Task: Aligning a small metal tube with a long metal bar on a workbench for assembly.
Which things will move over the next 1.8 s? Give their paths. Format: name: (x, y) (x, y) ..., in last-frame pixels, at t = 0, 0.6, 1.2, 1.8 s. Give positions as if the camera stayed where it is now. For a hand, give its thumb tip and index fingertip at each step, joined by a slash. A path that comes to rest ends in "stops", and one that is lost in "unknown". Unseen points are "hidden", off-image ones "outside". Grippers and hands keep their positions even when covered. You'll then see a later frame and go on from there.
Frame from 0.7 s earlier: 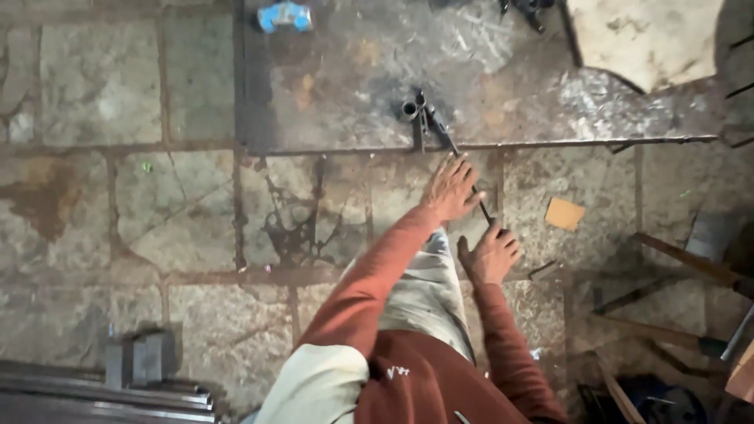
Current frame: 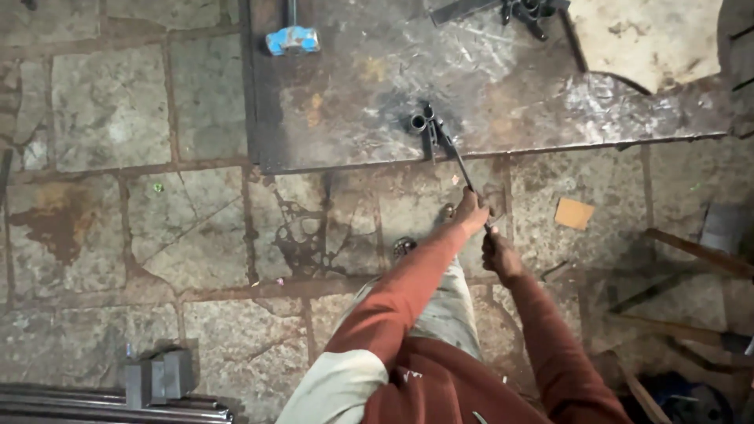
long flat metal bar: (469, 186) (459, 191) (461, 191) (485, 173)
small metal tube piece: (429, 112) (429, 112) (429, 112) (397, 117)
left hand: (488, 202)/(475, 194) (474, 211)/(466, 208) (481, 218)/(463, 215) (391, 128)/(382, 121)
right hand: (493, 228)/(489, 245) (478, 238)/(470, 259) (481, 224)/(471, 246) (509, 217)/(500, 230)

